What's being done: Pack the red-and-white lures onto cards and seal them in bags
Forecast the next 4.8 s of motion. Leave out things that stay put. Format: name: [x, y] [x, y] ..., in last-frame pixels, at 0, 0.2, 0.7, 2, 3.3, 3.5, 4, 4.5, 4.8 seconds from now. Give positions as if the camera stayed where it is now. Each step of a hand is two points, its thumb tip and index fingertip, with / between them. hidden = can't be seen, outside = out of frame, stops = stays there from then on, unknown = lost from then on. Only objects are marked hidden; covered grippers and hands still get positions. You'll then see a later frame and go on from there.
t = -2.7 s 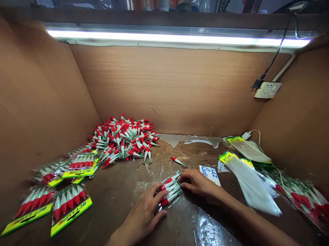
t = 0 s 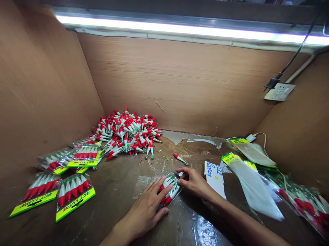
clear bag of lures with yellow header: [170, 189] [170, 189] [167, 191] [171, 195] [171, 190] [170, 190] [170, 191] [172, 193] [174, 196]
left hand: [164, 209]/[173, 186] [164, 209]/[172, 187] [166, 204]/[168, 180] [174, 184]/[177, 180] [173, 179]/[171, 178] [174, 180]/[172, 178] [176, 184]/[175, 178] [177, 186]/[176, 181] [179, 190]/[176, 184]
right hand: [179, 181]/[175, 172] [178, 181]/[175, 174] [177, 181]/[171, 174] [178, 178]/[176, 168] [182, 168]/[185, 155] [177, 172]/[176, 169] [178, 172]/[176, 172] [181, 170]/[178, 174] [179, 170]/[178, 173]

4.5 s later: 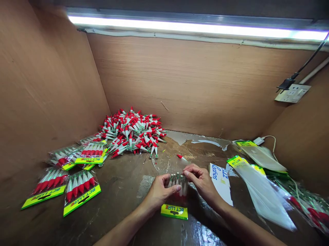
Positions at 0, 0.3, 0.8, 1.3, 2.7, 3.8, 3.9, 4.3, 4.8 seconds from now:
clear bag of lures with yellow header: [176, 195] [179, 198] [178, 200] [178, 198] [177, 196] [172, 208] [171, 207] [166, 213] [172, 213]
left hand: [182, 187]/[181, 182] [184, 191]/[181, 185] [182, 189]/[179, 190] [184, 193]/[178, 192] [180, 184]/[176, 186] [173, 175]/[176, 173] [173, 176]/[177, 174] [171, 182]/[175, 183] [174, 183]/[179, 177]
right hand: [186, 171]/[183, 176] [185, 171]/[183, 174] [184, 173]/[185, 178] [186, 170]/[187, 178] [183, 172]/[186, 177] [180, 175]/[174, 168] [174, 176]/[168, 171] [174, 174]/[170, 177] [181, 155]/[179, 158]

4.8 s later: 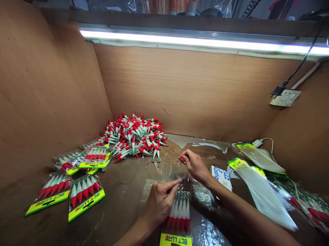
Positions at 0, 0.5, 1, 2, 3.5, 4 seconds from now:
clear bag of lures with yellow header: [178, 215] [176, 215] [176, 209] [176, 197] [181, 213] [180, 215]
left hand: [179, 185]/[183, 179] [177, 183]/[181, 178] [175, 178]/[177, 172] [168, 172]/[169, 166] [179, 200]/[182, 182] [181, 239]/[184, 190]
right hand: [184, 158]/[183, 160] [177, 177]/[174, 178] [198, 157]/[194, 158] [216, 144]/[214, 146] [184, 187]/[181, 188] [203, 211]/[188, 200]

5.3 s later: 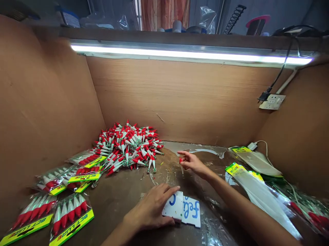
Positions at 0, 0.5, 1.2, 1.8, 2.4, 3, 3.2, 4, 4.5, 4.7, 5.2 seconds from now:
white card sleeve with blue lettering: [181, 208] [172, 185] [165, 194] [167, 200] [164, 193] [166, 197] stops
red-and-white lure: [182, 162] [179, 180] [167, 202] [167, 208] [169, 199] [168, 201] [168, 202] [171, 202] [170, 204] stops
red-and-white lure: hidden hidden hidden [153, 157] [172, 185] [168, 196] [168, 196] [171, 196] [169, 200] stops
red-and-white lure: [153, 164] [153, 164] [153, 164] [153, 164] [153, 164] [154, 165] [157, 163] [171, 188] [169, 195] stops
left hand: [174, 225]/[181, 188] [168, 197]/[170, 170] [156, 209]/[163, 179] [156, 215]/[164, 183] [157, 204]/[162, 177] [156, 212]/[162, 183] [157, 214]/[163, 183] [157, 214]/[162, 182] [157, 218]/[162, 181] stops
right hand: [181, 164]/[178, 155] [185, 182]/[181, 179] [166, 161]/[162, 162] [156, 157]/[155, 158] [177, 187]/[176, 187] [157, 164]/[151, 164] [157, 161]/[153, 161] [171, 190]/[172, 191] [150, 156]/[146, 157] [139, 153]/[137, 152] [139, 146]/[138, 145]

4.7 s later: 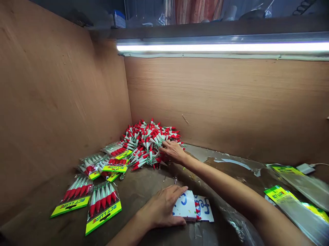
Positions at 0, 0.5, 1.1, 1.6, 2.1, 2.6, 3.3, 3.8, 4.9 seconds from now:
white card sleeve with blue lettering: [192, 206] [191, 207] [193, 204] [193, 207] [198, 216] [199, 213] [199, 218] [205, 216] [222, 228]
red-and-white lure: [198, 217] [197, 218] [200, 214] [200, 218] [206, 229] [206, 225] [208, 232] [215, 230] hidden
red-and-white lure: [198, 211] [197, 213] [199, 209] [200, 213] [206, 222] [205, 219] [208, 226] [214, 223] hidden
red-and-white lure: [197, 205] [196, 206] [199, 203] [200, 208] [206, 216] [205, 213] [209, 222] [215, 218] hidden
red-and-white lure: hidden [167, 143] [199, 194] [198, 203] [205, 210] [204, 206] [207, 216] [213, 212] hidden
red-and-white lure: hidden [159, 179] [159, 179] [159, 179] [162, 158] [215, 199] [206, 209] [214, 208] hidden
clear bag with yellow header: hidden hidden hidden hidden hidden hidden [323, 242] [316, 230] [236, 236]
left hand: [185, 228]/[188, 188] [185, 228]/[189, 189] [184, 224]/[188, 185] [186, 228]/[190, 190] [187, 233]/[195, 195] [187, 227]/[195, 196] [191, 235]/[199, 206] [195, 228]/[201, 203] [217, 205]/[210, 212]
right hand: [164, 151]/[161, 151] [166, 145]/[164, 144] [206, 195]/[204, 195] [190, 177]/[189, 179] [166, 165]/[161, 160] [221, 198]/[220, 196] [210, 201]/[206, 200] [309, 223]/[310, 227] [237, 216]/[234, 213]

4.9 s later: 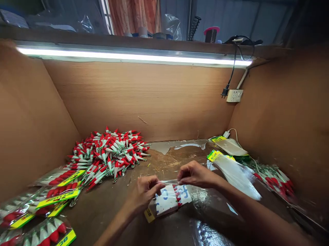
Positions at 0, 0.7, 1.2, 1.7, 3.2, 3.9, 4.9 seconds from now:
white card sleeve with blue lettering: [171, 200] [176, 196] [181, 190] [188, 179] [179, 199] [171, 201] [145, 171]
clear bag with yellow header: [159, 196] [140, 180] [144, 171] [155, 187] [146, 189] [136, 198] [142, 192]
left hand: [166, 184]/[163, 192] [142, 177]/[142, 179] [143, 181]/[143, 173] [154, 191]/[157, 184] [169, 203]/[169, 207] [173, 222]/[172, 182] [149, 196]/[155, 163]
right hand: [177, 185]/[178, 184] [164, 227]/[152, 203] [193, 202]/[186, 183] [200, 190]/[192, 173] [187, 212]/[178, 181] [182, 214]/[169, 191] [171, 171]/[168, 149]

